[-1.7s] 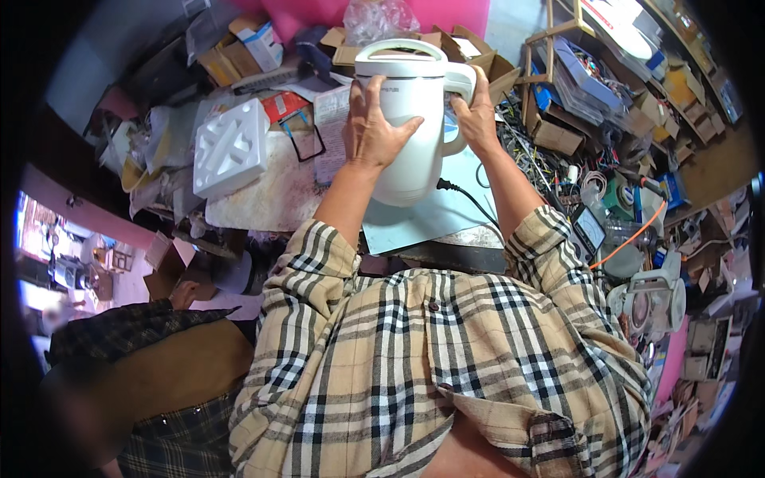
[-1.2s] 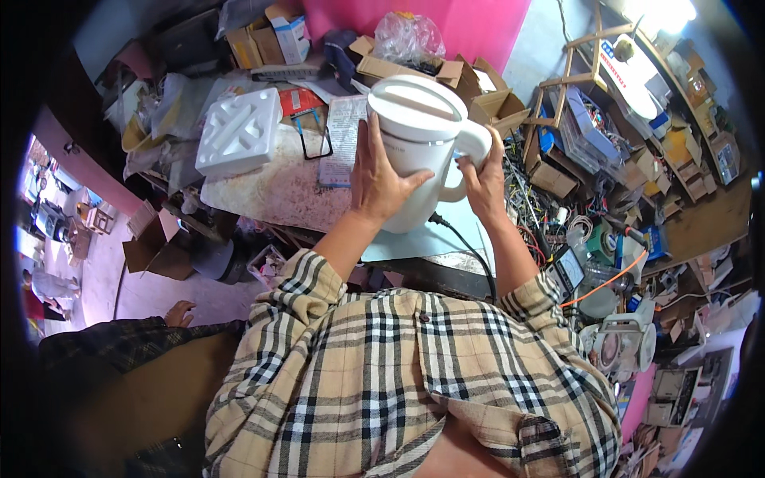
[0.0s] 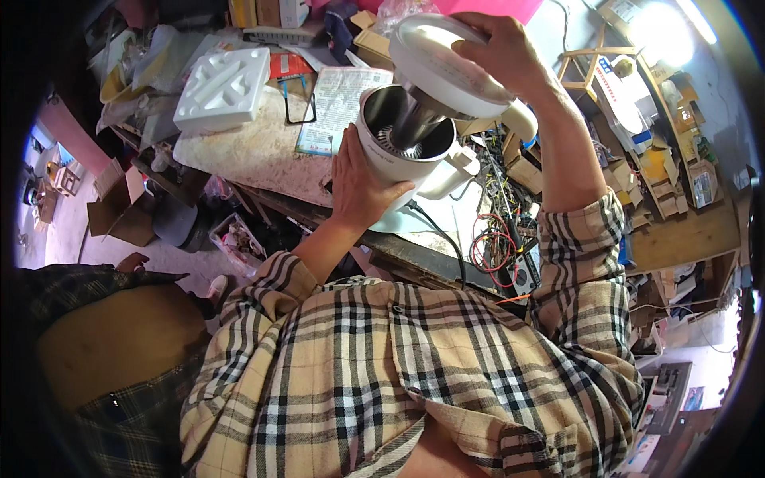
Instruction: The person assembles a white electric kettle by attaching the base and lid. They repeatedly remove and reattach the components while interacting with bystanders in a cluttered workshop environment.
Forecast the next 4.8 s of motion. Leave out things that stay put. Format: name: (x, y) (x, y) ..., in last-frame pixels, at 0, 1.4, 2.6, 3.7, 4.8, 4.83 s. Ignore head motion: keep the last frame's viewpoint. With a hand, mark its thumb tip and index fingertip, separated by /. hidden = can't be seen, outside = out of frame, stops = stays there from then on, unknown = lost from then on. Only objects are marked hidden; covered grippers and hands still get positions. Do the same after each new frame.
white kettle body with handle: (400, 161) (374, 150) stops
white lid with steel blender shaft: (442, 74) (493, 136) (493, 124) (490, 114) (492, 123) (493, 123)
left hand: (405, 184)/(350, 125) (439, 216)/(443, 203) (470, 227)/(485, 184) (464, 178)/(486, 201) (467, 186)/(488, 208) (467, 186)/(488, 207)
right hand: (457, 46)/(455, 19) (517, 143)/(507, 129) (524, 139)/(514, 124) (519, 129)/(506, 112) (519, 140)/(507, 125) (519, 140)/(507, 125)

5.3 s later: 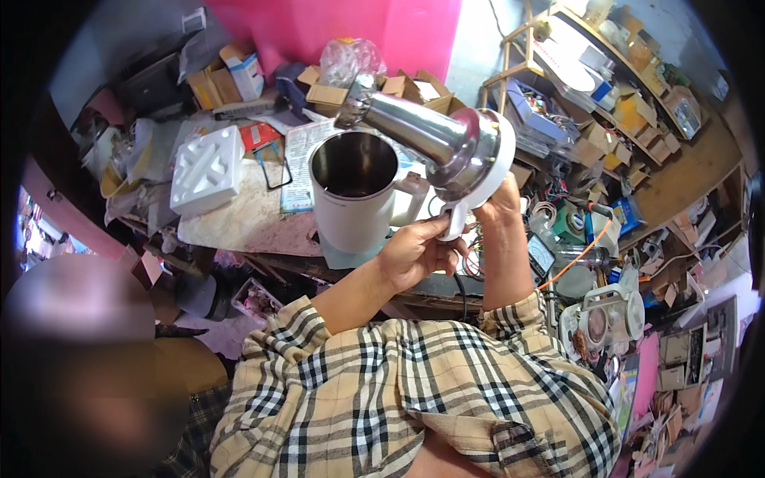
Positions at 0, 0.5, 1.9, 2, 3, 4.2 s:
white lid with steel blender shaft: (454, 146) (454, 146) (454, 150) (454, 150) (434, 151) (418, 159)
left hand: (442, 213)/(469, 229) (445, 214)/(474, 230) (445, 215)/(472, 231) (445, 216)/(472, 231) (432, 225)/(457, 235) (433, 245)/(432, 216)
right hand: (486, 151)/(470, 141) (492, 155)/(476, 141) (492, 155)/(477, 145) (492, 156)/(477, 146) (471, 153)/(470, 138) (455, 150)/(459, 135)

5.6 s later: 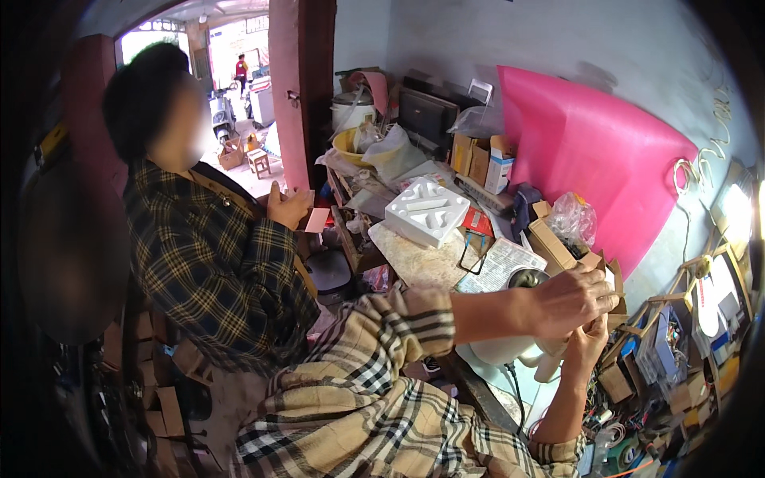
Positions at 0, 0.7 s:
white lid with steel blender shaft: (574, 299) (557, 295)
left hand: (588, 318)/(604, 304) (567, 285)/(590, 284)
right hand: (575, 310)/(587, 299) (556, 310)/(589, 286)

